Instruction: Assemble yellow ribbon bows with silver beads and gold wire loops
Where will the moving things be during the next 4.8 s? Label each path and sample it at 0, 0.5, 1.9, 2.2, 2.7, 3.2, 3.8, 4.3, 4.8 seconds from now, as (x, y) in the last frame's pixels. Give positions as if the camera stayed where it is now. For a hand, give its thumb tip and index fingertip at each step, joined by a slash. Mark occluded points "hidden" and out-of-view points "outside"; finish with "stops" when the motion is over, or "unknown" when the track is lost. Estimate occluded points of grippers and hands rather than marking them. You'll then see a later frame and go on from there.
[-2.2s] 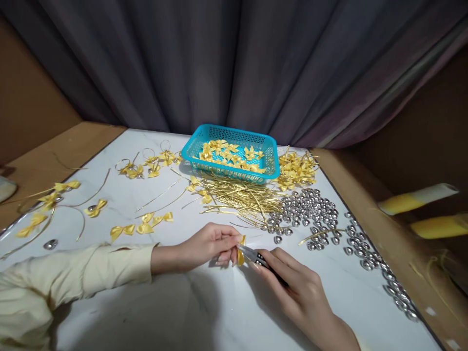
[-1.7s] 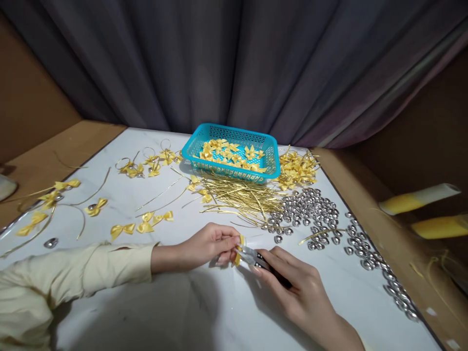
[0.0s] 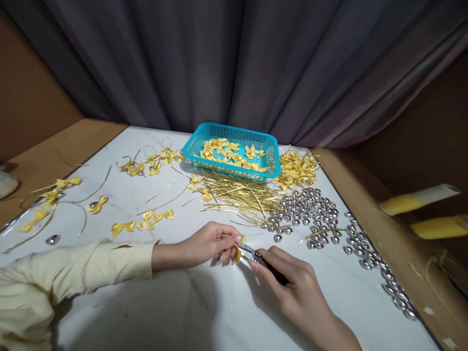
black thread snips: (262, 259) (264, 260) hidden (333, 308) stops
yellow ribbon bow: (239, 249) (240, 249) (143, 258) (137, 268) (116, 303) (118, 310) (112, 324) outside (105, 348)
left hand: (247, 236)/(237, 255) (248, 237)/(238, 256) (151, 248)/(150, 241) (159, 252)/(157, 255) (149, 274)/(148, 272) (142, 278)/(143, 280) (134, 304)/(142, 297) (139, 309)/(140, 301) (145, 309)/(145, 289)

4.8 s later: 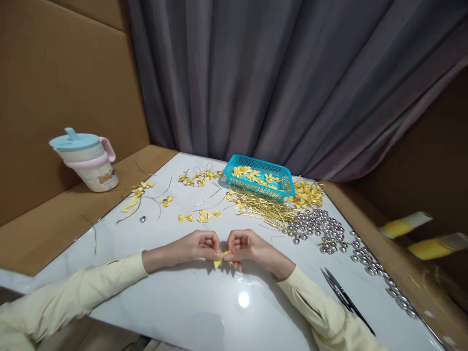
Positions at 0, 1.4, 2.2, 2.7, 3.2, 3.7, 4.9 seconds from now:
yellow ribbon bow: (222, 257) (205, 232) (207, 230) stops
short thin gold wire: hidden (269, 239) (266, 229) (270, 228) (266, 241) hidden hidden
left hand: (224, 257)/(216, 252) (211, 232)/(213, 235) (215, 232)/(213, 236) (214, 232)/(213, 236) (264, 256)/(264, 248) (266, 243)/(260, 257) (259, 282)/(264, 259)
right hand: (226, 259)/(232, 253) (280, 235)/(284, 240) (264, 237)/(268, 234) (269, 226)/(275, 231) (276, 230)/(265, 221) (292, 219)/(281, 210) (254, 260)/(249, 267)

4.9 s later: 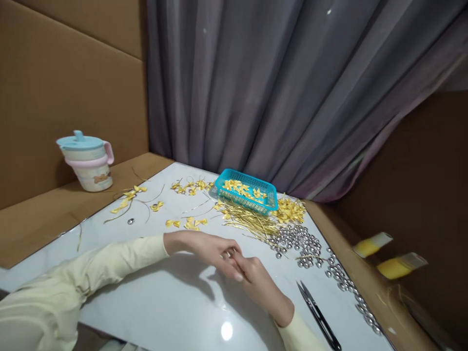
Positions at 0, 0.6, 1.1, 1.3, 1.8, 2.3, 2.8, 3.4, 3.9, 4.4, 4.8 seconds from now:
short thin gold wire: hidden hidden (250, 249) hidden hidden hidden (241, 250) stops
left hand: (233, 282)/(241, 263) (241, 230)/(234, 246) (252, 258)/(251, 267) (238, 248)/(233, 261) (256, 269)/(250, 277) (249, 266)/(249, 269) (241, 239)/(240, 250) (240, 253)/(234, 261) (241, 246)/(234, 256) stops
right hand: (233, 265)/(227, 272) (250, 238)/(250, 255) (254, 237)/(242, 247) (256, 242)/(249, 250) (248, 262)/(242, 272) (250, 258)/(245, 272) (245, 251)/(248, 269) (241, 247)/(245, 262) (241, 247)/(236, 255) (239, 249)/(237, 258) (240, 252)/(237, 258)

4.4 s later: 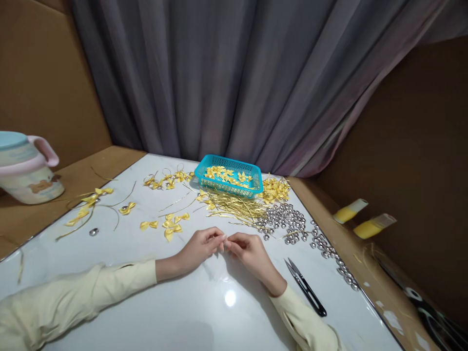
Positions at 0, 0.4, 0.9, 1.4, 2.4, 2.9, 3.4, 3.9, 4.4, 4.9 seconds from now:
right hand: (225, 241)/(224, 250) (226, 243)/(223, 250) (226, 242)/(224, 245) (230, 240)/(225, 247) (230, 243)/(220, 237) (230, 243)/(224, 250) (227, 243)/(222, 236) (227, 242)/(220, 247) (228, 241)/(223, 250) (230, 242)/(225, 251)

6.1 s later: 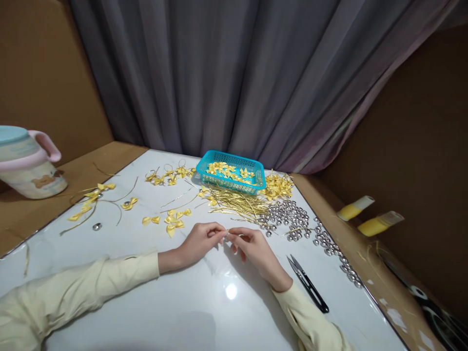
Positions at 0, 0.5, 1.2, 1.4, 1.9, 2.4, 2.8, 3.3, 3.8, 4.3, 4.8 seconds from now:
left hand: (227, 233)/(226, 240) (228, 231)/(225, 239) (228, 230)/(225, 235) (227, 233)/(226, 231) (224, 239)/(227, 234) (222, 240)/(226, 240) stops

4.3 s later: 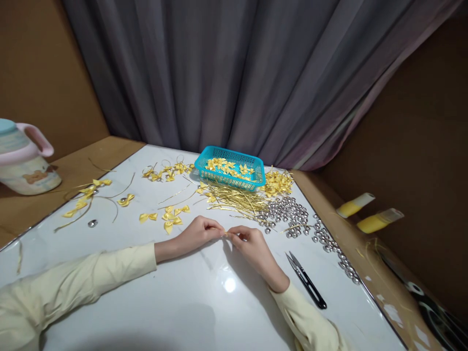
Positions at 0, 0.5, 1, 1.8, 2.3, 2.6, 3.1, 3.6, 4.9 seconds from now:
left hand: (223, 233)/(227, 239) (223, 233)/(226, 238) (222, 232)/(225, 238) (223, 233)/(225, 239) (220, 235)/(225, 241) (222, 234)/(226, 240) (223, 233)/(227, 238) (226, 232)/(229, 237) (228, 233)/(231, 226)
right hand: (230, 234)/(224, 238) (236, 233)/(233, 234) (233, 236)/(228, 236) (231, 234)/(226, 237) (230, 235)/(223, 239) (231, 234)/(225, 238) (234, 231)/(229, 232) (242, 229)/(235, 225) (231, 234)/(231, 247)

